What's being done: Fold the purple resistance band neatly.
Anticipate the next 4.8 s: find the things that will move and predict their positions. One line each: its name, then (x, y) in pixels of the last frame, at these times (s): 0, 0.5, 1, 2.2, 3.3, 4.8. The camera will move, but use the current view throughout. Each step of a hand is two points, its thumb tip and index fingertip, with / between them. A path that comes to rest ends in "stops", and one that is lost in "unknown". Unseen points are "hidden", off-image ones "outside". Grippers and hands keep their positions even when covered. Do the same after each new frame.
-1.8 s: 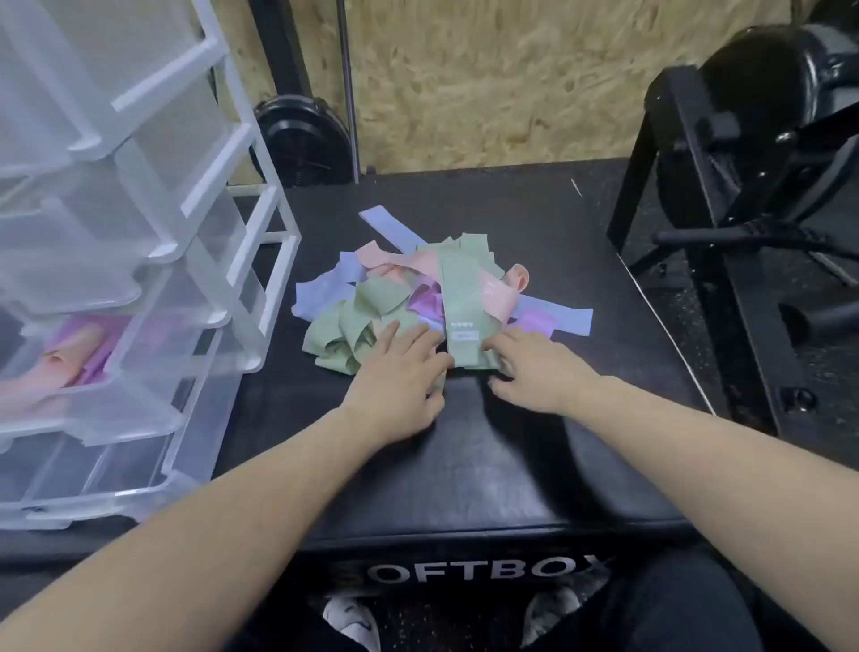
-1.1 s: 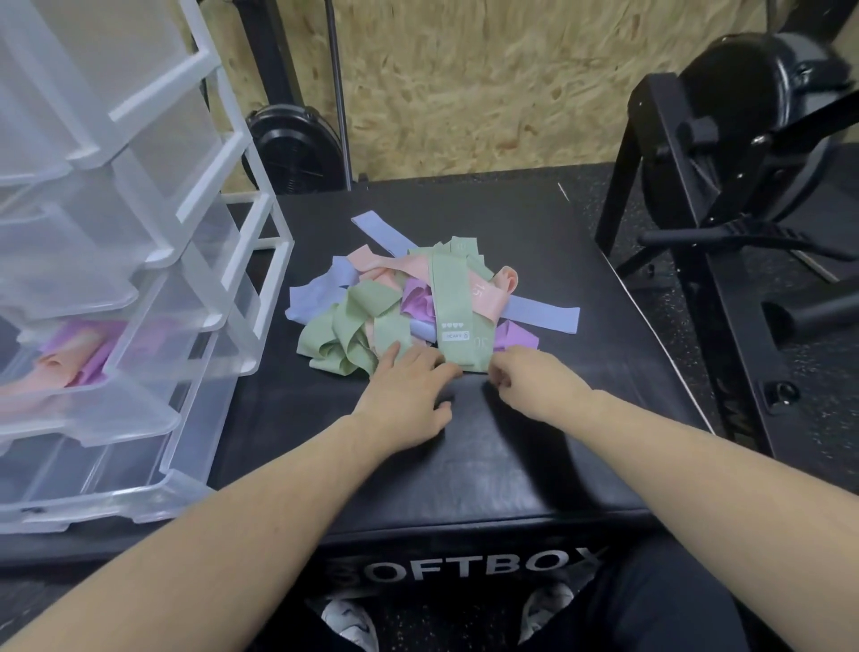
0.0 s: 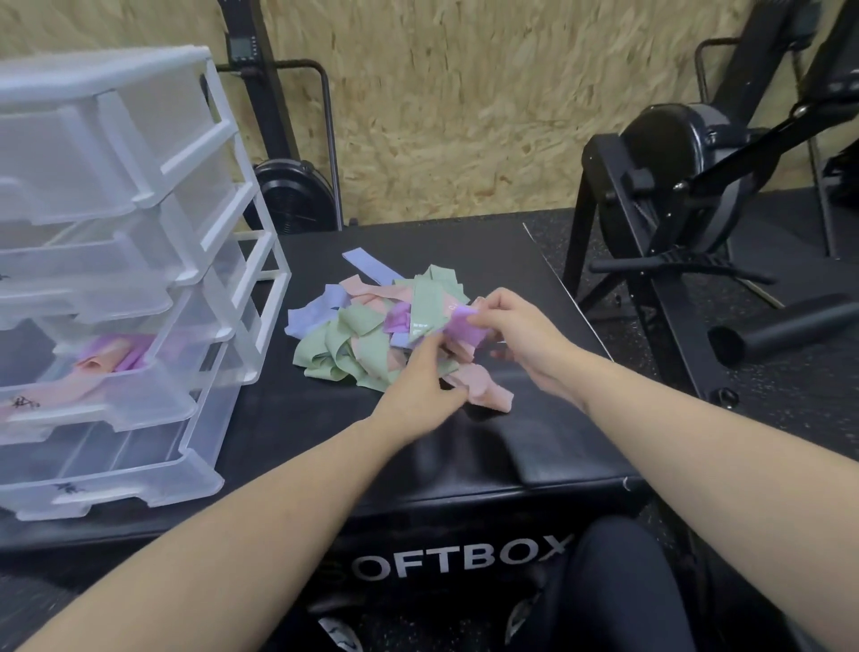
purple resistance band: (464, 327) (431, 331) (435, 345) (408, 391) (392, 431) (445, 408)
green resistance band: (429, 304) hidden hidden (438, 324) stops
left hand: (469, 385)/(461, 344) (432, 305)/(433, 334) (420, 302)/(435, 307) (330, 343)/(334, 325) (319, 419)/(318, 409) (433, 431)/(427, 391)
right hand: (469, 322)/(483, 318) (471, 301)/(458, 293) (421, 363)/(432, 291) (459, 437)/(459, 417) (474, 414)/(470, 399) (471, 398)/(465, 370)

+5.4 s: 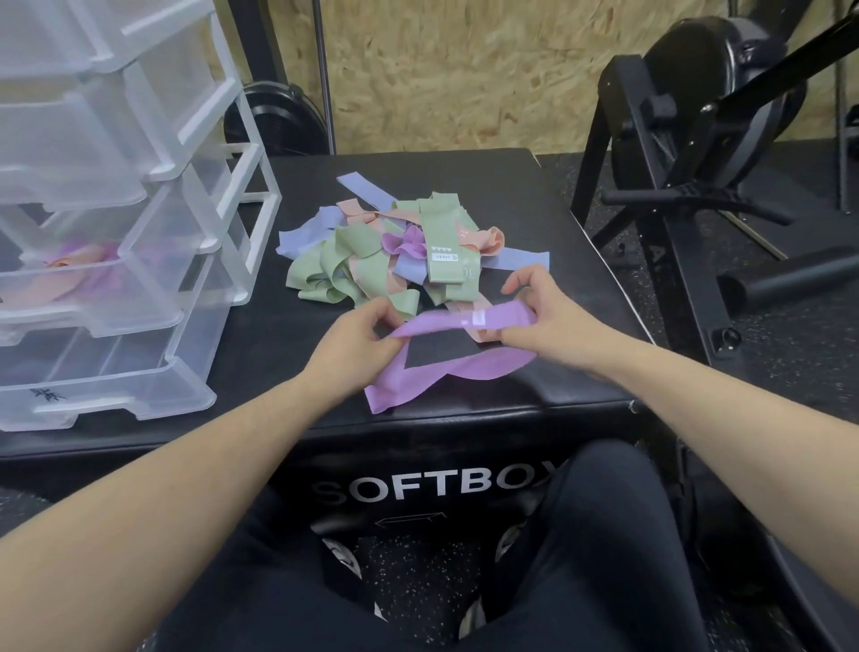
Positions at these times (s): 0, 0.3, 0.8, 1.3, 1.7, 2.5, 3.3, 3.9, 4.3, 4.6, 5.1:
purple resistance band: (450, 347) (453, 334) (439, 339) (413, 381) (420, 380) (421, 384) (410, 384) stops
purple resistance band: (404, 243) (404, 243) (404, 243) (404, 243) (404, 243) (404, 243) (404, 243) (404, 243) (411, 241) (415, 235) (422, 208)
left hand: (404, 330)/(399, 335) (352, 348)/(380, 313) (340, 356)/(358, 328) (312, 386)/(333, 348) (310, 386)/(328, 349) (328, 371)/(315, 353) (321, 361)/(324, 356) (387, 280)/(391, 265) (396, 252)/(403, 239) (401, 244)/(404, 244) (404, 179)/(403, 186)
right hand: (490, 336)/(504, 296) (534, 299)/(526, 280) (539, 335)/(529, 306) (502, 357)/(493, 344) (495, 363)/(510, 367) (516, 373)/(514, 350) (506, 337)/(508, 332) (451, 294)/(451, 288) (454, 279)/(451, 270) (472, 277)/(466, 272) (435, 254)/(443, 207)

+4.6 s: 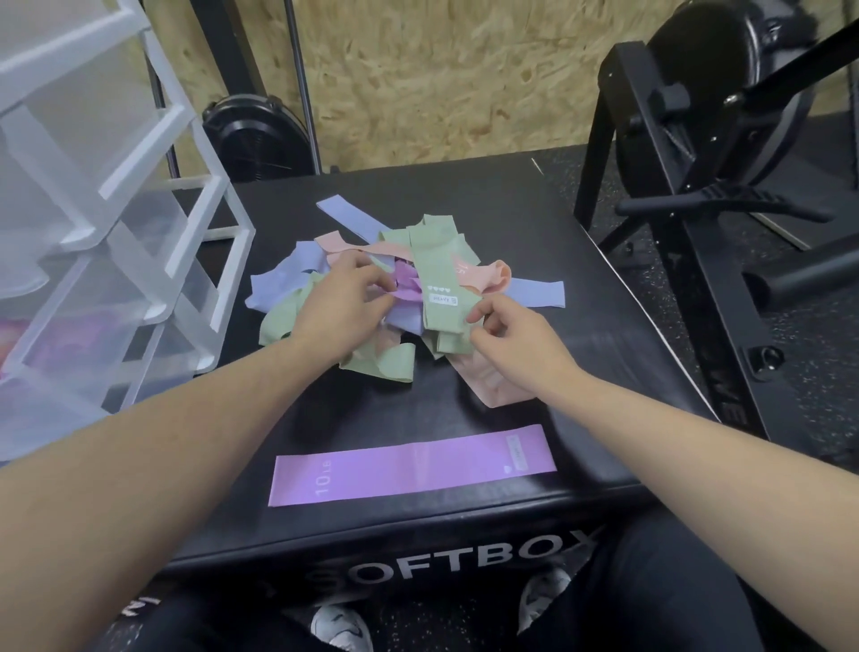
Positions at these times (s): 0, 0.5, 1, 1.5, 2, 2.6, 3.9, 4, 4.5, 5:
purple resistance band: (405, 282) (408, 268) (418, 309) (415, 344) (385, 430) (385, 460) (398, 463) (401, 456) (416, 471) (416, 470)
green resistance band: (440, 277) (451, 277) (450, 283) (449, 289) stops
left hand: (389, 293)/(393, 293) (383, 231)/(382, 241) (319, 189)/(345, 191) (304, 279)/(262, 285) (225, 347)/(237, 370) (234, 402)/(210, 410) (268, 459)/(274, 448) (272, 457)/(275, 450) (291, 471)/(299, 469) (281, 469)/(294, 470)
right hand: (477, 331)/(469, 324) (430, 317)/(436, 259) (451, 294)/(440, 302) (490, 323)/(490, 352) (523, 417)/(533, 432) (521, 479)/(572, 480) (528, 443)/(534, 434) (535, 444)/(545, 439) (554, 449)/(555, 451) (545, 441)/(566, 433)

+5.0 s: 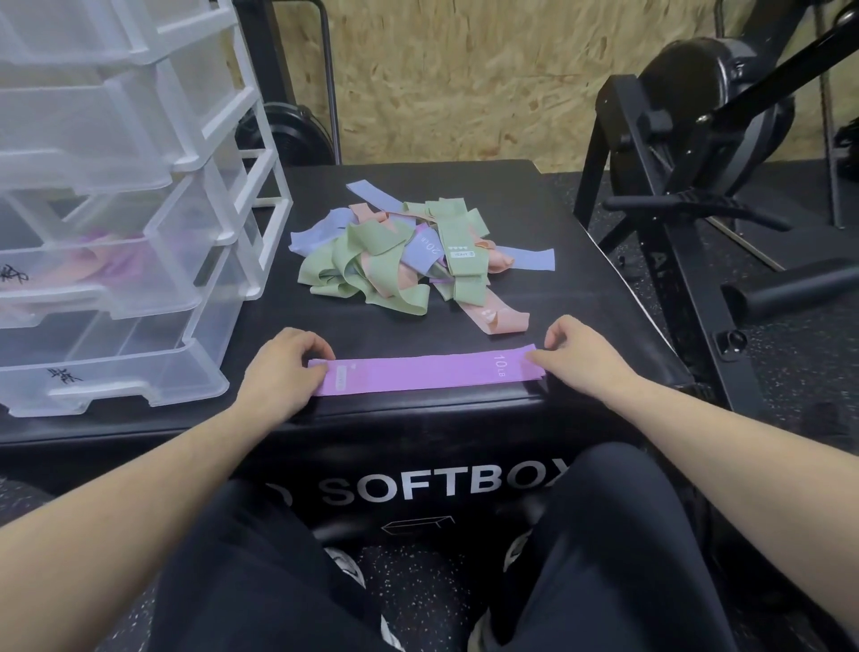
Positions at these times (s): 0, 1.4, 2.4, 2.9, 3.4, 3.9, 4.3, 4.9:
purple resistance band: hidden (446, 225) (472, 215) (464, 195) (473, 250) (463, 277) (435, 304) (441, 349)
green resistance band: (460, 243) (488, 214) (487, 221) stops
left hand: (319, 364)/(330, 362) (430, 266)/(431, 254) (456, 273)/(440, 249) (448, 201)/(451, 202) (446, 188)/(448, 188) (412, 242)/(413, 232) (379, 274)/(382, 265) (383, 293)/(386, 294)
right hand: (533, 354)/(550, 349) (447, 266)/(457, 237) (497, 185)/(493, 188) (493, 172)/(491, 169) (475, 194)/(486, 201) (511, 248)/(546, 231) (490, 303)/(473, 289) (497, 282)/(476, 296)

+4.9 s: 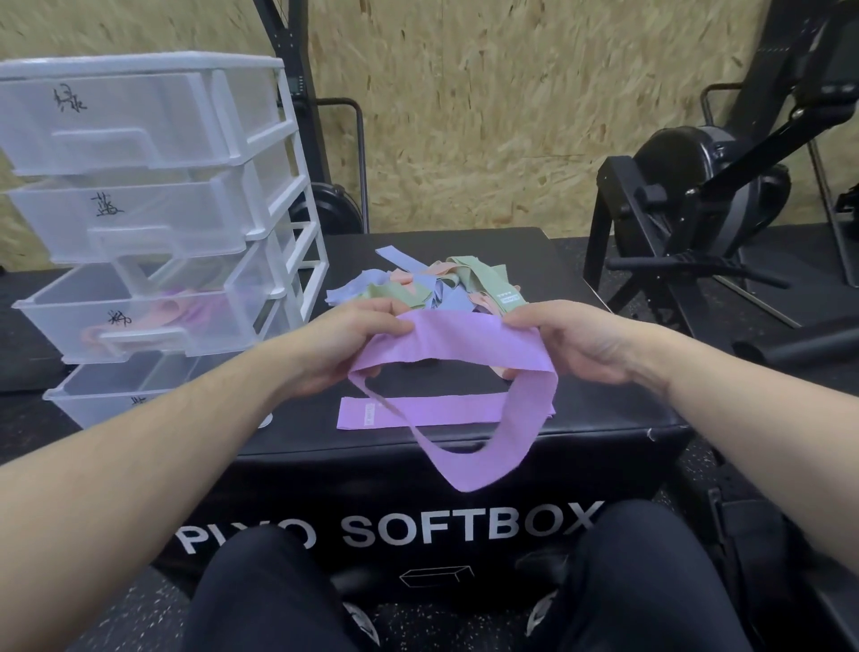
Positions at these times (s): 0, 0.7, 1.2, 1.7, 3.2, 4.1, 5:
purple resistance band: (459, 379) (425, 417) (482, 396) (446, 384) (451, 396) (449, 410) (453, 409)
purple resistance band: (199, 309) (199, 309) (199, 309) (199, 309) (199, 309) (199, 309) (219, 307)
left hand: (412, 333)/(414, 333) (460, 339)/(451, 336) (417, 375)/(413, 376) (430, 382)/(406, 394) (374, 387)/(378, 387) (362, 409)/(371, 401) (193, 315)/(203, 300)
right hand: (504, 323)/(488, 336) (450, 334)/(476, 346) (528, 347)/(492, 327) (492, 324)/(476, 342) (527, 368)/(540, 381) (533, 397)/(537, 380) (367, 353)/(367, 352)

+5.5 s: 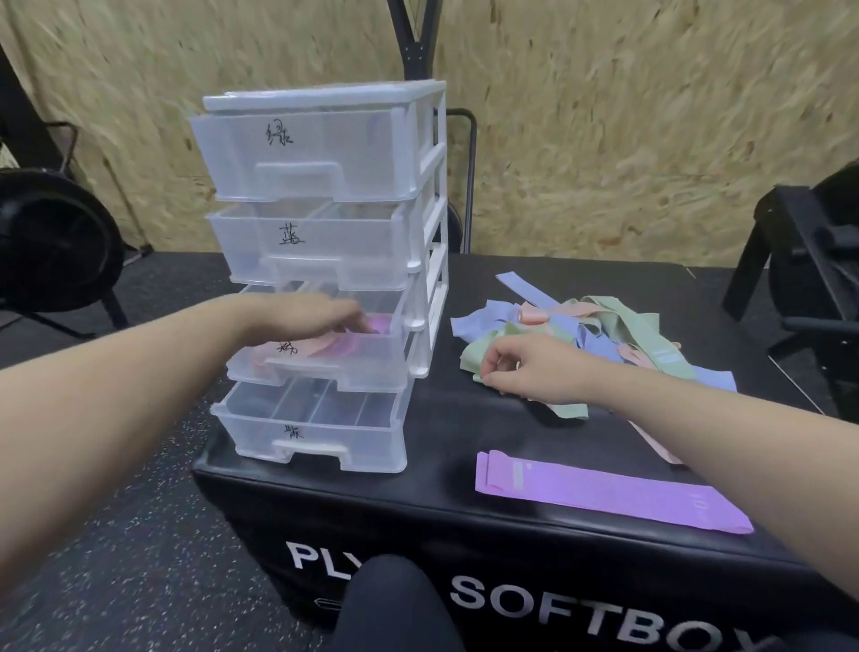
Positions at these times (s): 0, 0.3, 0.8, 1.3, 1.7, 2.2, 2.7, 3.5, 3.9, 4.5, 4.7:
purple resistance band: (365, 329) (372, 329) (376, 330) (370, 318) (434, 306) (519, 283) (615, 398) (736, 515) (724, 501) (719, 513) (698, 492)
left hand: (363, 315)/(369, 332) (385, 329)/(390, 326) (397, 321)/(388, 333) (391, 334)/(398, 282) (460, 360)/(502, 283) (530, 341)/(510, 312) (656, 399)/(636, 392) (768, 424)/(795, 427) (748, 415)/(781, 410) (760, 436)/(758, 448) (758, 412)/(754, 422)
right hand: (487, 377)/(489, 381) (475, 371)/(473, 375) (476, 367)/(475, 369) (464, 354)/(455, 335) (455, 305)/(458, 279) (575, 260)/(571, 266) (729, 353)/(725, 308) (808, 472)/(789, 398) (828, 462)/outside (777, 434)/(810, 411) (753, 469)/(744, 421)

